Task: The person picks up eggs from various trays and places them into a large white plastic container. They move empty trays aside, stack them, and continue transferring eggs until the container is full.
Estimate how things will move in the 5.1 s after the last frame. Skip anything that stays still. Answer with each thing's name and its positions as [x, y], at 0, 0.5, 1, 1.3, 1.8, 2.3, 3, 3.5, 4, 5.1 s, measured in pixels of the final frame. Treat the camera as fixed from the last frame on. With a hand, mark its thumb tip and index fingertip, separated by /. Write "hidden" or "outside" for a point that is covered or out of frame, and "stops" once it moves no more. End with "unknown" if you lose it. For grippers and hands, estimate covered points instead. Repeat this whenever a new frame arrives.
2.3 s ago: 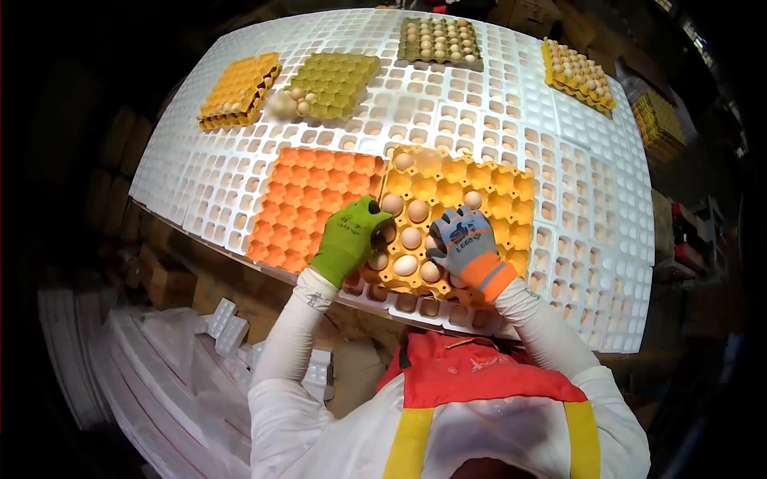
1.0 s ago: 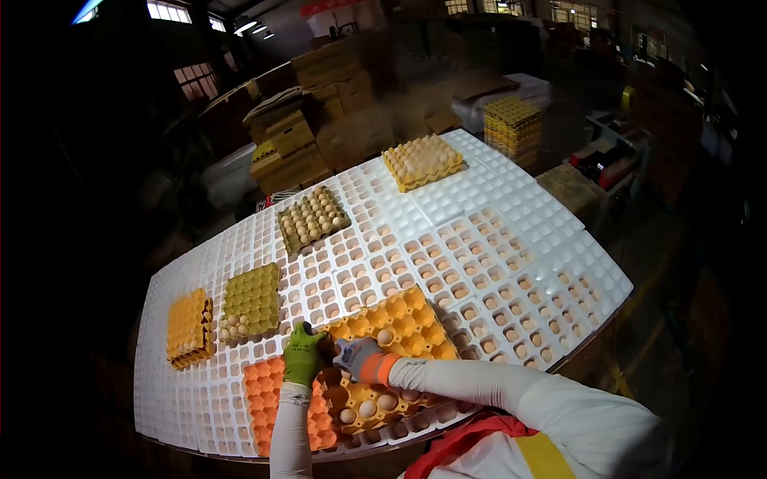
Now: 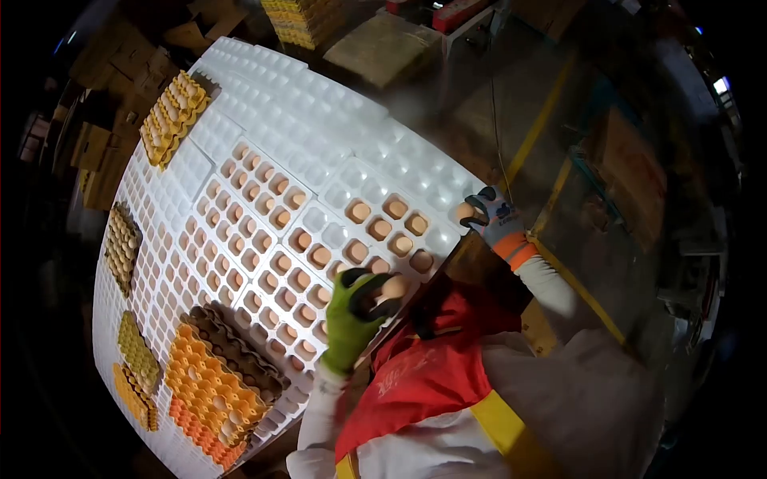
handful of eggs: [388, 289] [449, 194] hidden hidden hidden hidden hidden hidden hidden hidden
handful of eggs: [465, 213] [479, 185] hidden hidden hidden hidden hidden hidden hidden hidden
handful of eggs: [225, 436] [225, 436] [225, 436] [225, 436] [225, 436] [225, 440] [224, 431] [182, 393] [193, 401] [248, 402]
handful of eggs: [232, 424] [232, 424] [232, 424] [232, 424] [232, 424] [230, 430] [235, 414] [221, 400] [219, 397] [420, 256]
left hand: [392, 308]/[380, 279] [455, 213]/[460, 194] [443, 187]/[439, 160] [390, 251]/[388, 225] [239, 463]/[222, 456] [226, 449]/[212, 444] [225, 445]/[209, 432] [189, 406]/[176, 395] [195, 419]/[184, 399] [231, 404]/[235, 382]
right hand: [465, 224]/[468, 203] [475, 190]/[469, 170] [443, 171]/[449, 154] [437, 166]/[448, 145] [208, 413]/[190, 406] [229, 440]/[216, 433] [231, 432]/[219, 417] [223, 416]/[210, 400] [203, 406]/[190, 391] [405, 257]/[409, 245]

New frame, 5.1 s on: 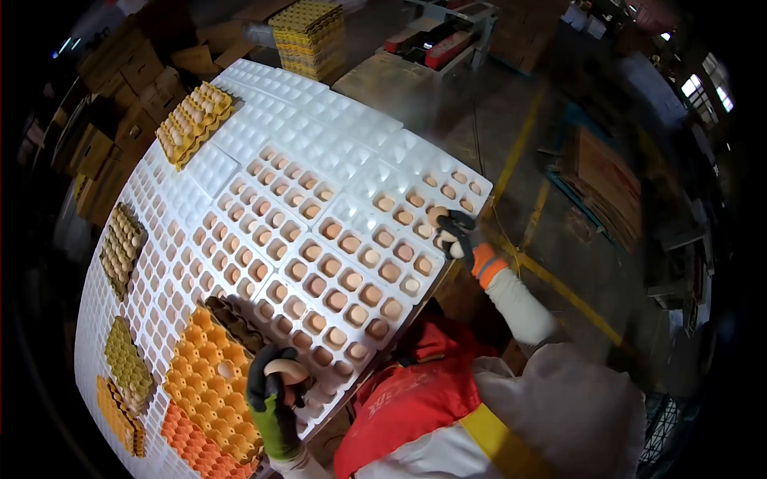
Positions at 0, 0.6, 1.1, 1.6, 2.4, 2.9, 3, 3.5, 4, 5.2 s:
yellow egg tray: [216, 383] [216, 383] [216, 383] [216, 383] [216, 383] [216, 383] [216, 383] [218, 383] [228, 386] [155, 461]
single pale egg: [225, 369] [225, 369] [225, 369] [225, 369] [225, 369] [225, 369] [225, 369] [225, 369] [225, 369] [135, 419]
handful of eggs: [288, 372] [402, 180] hidden hidden hidden hidden hidden hidden hidden hidden
handful of eggs: [443, 230] [432, 163] hidden hidden hidden hidden hidden hidden hidden hidden
left hand: [274, 368]/[275, 346] [409, 173]/[402, 163] [397, 166]/[394, 149] [398, 177]/[394, 154] [374, 276]/[360, 257] [227, 396]/[198, 386] [206, 420]/[180, 417] [217, 421]/[196, 420] [222, 438]/[213, 433] outside
right hand: [437, 221]/[437, 216] [427, 162]/[426, 148] [413, 147]/[407, 142] [416, 147]/[417, 134] [403, 152]/[411, 134] [306, 244]/[302, 207] [268, 317]/[254, 280] [249, 402]/[223, 372] [257, 368]/[248, 337] [128, 444]/[122, 432]

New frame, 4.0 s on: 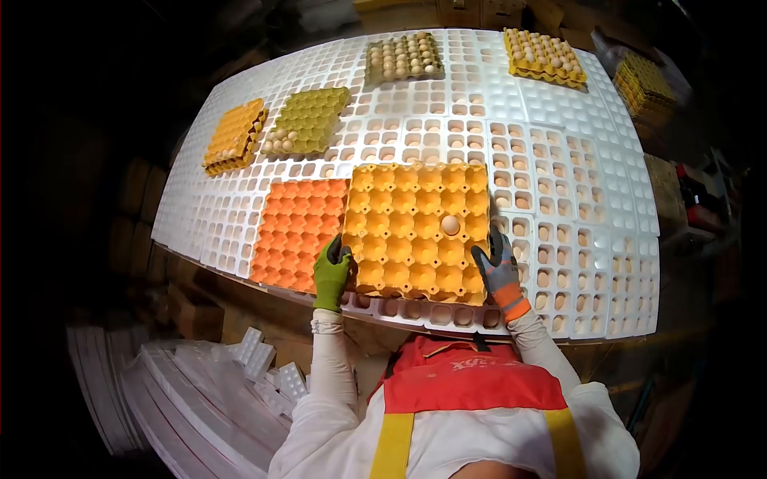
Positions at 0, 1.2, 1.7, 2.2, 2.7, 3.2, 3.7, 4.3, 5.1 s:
yellow egg tray: [417, 231] [246, 192] [212, 256] [211, 241] [264, 160] [420, 157] [477, 180] [386, 183] [267, 203]
single pale egg: [449, 224] [286, 153] [239, 164] [235, 155] [459, 133] hidden hidden hidden hidden
left hand: [346, 251]/[339, 238] [213, 241]/[211, 235] [195, 297]/[198, 295] [190, 277]/[194, 277] [245, 192]/[250, 183] [339, 202]/[344, 185] [371, 217]/[368, 196] [309, 231]/[307, 214] [222, 229]/[221, 217]
right hand: [473, 252]/[489, 228] [262, 156]/[270, 144] [228, 166]/[232, 160] [225, 159]/[227, 148] [450, 133]/[458, 124] [600, 260]/[610, 254] [587, 238]/[583, 220] [436, 226]/[465, 195] [304, 220]/[322, 187]

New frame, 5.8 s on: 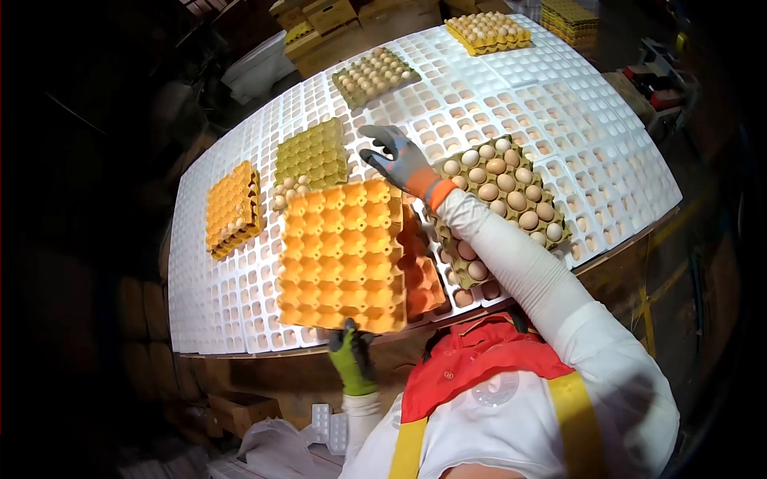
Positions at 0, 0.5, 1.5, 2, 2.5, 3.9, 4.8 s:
yellow egg tray: [342, 255] [370, 260] stops
handful of eggs: hidden hidden [559, 228] [534, 217] [525, 211] [652, 148] [659, 173]
handful of eggs: hidden hidden [544, 201] [573, 181] [520, 183] [660, 153] [664, 149]
left hand: [347, 322]/[348, 326] [409, 326]/[403, 318] [562, 231]/[555, 222] [546, 233]/[542, 210] [521, 210]/[508, 191] [656, 156]/[648, 141] [662, 181]/[656, 167]
right hand: [364, 163]/[367, 139] [409, 276]/[398, 252] [554, 216]/[539, 204] [576, 177]/[556, 169] [528, 190]/[523, 190] [661, 149]/[651, 146] [664, 154]/[662, 146]

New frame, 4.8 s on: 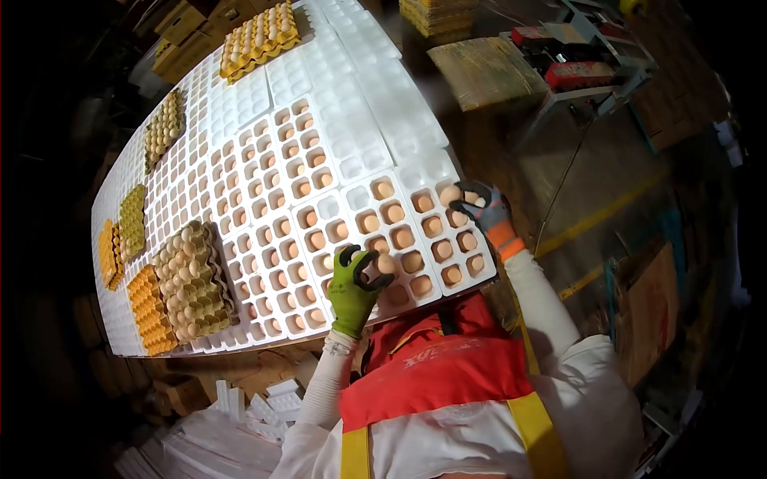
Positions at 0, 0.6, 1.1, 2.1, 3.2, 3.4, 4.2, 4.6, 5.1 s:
handful of eggs: [381, 265] [333, 207] hidden hidden hidden hidden hidden hidden hidden
handful of eggs: [459, 196] [423, 173] hidden hidden hidden hidden hidden hidden hidden
handful of eggs: hidden hidden hidden [164, 341] [164, 346] [158, 340] [197, 270] [332, 143] [323, 104]
handful of eggs: hidden hidden hidden [177, 319] [168, 308] [173, 308] [363, 152] [362, 125] hidden
left hand: [389, 276]/[374, 255] [340, 208]/[334, 188] [340, 165]/[331, 146] [169, 348]/[159, 339] [162, 347]/[163, 339] [162, 338]/[156, 328] [203, 281]/[192, 256] [340, 144]/[337, 126] [328, 103]/[326, 95]
right hand: [454, 207]/[459, 189] [413, 175]/[409, 163] [378, 128]/[379, 111] [191, 334]/[181, 318] [173, 325]/[170, 313] [180, 319]/[180, 314] [357, 162]/[366, 149] [361, 131]/[359, 119] [348, 90]/[345, 83]

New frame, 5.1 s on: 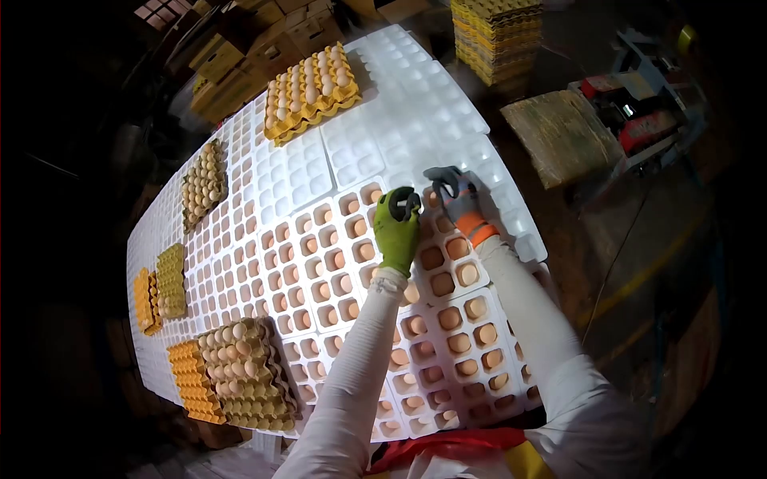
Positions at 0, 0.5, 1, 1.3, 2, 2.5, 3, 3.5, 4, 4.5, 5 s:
handful of eggs: hidden [213, 392] [220, 394] [203, 398] [193, 382] [221, 356] [414, 302] [506, 236] hidden hidden hidden
handful of eggs: hidden [238, 373] [238, 375] [227, 375] [230, 354] [230, 344] [530, 253] [524, 207] hidden hidden hidden
left hand: [415, 203]/[411, 192] [355, 326]/[343, 303] [231, 403]/[221, 389] [213, 403]/[206, 389] [196, 380]/[196, 364] [224, 362]/[221, 350] [416, 314]/[412, 283] [507, 243]/[509, 222] [497, 220]/[501, 196] [402, 369]/[409, 348] [217, 409]/[205, 398]
right hand: [437, 183]/[432, 173] [500, 174]/[506, 157] [253, 384]/[240, 364] [238, 382]/[230, 364] [236, 359]/[228, 339] [239, 346]/[240, 330] [529, 259]/[536, 243] [512, 206]/[515, 187] [499, 201]/[516, 185] [454, 206]/[467, 183] [229, 369]/[214, 347]

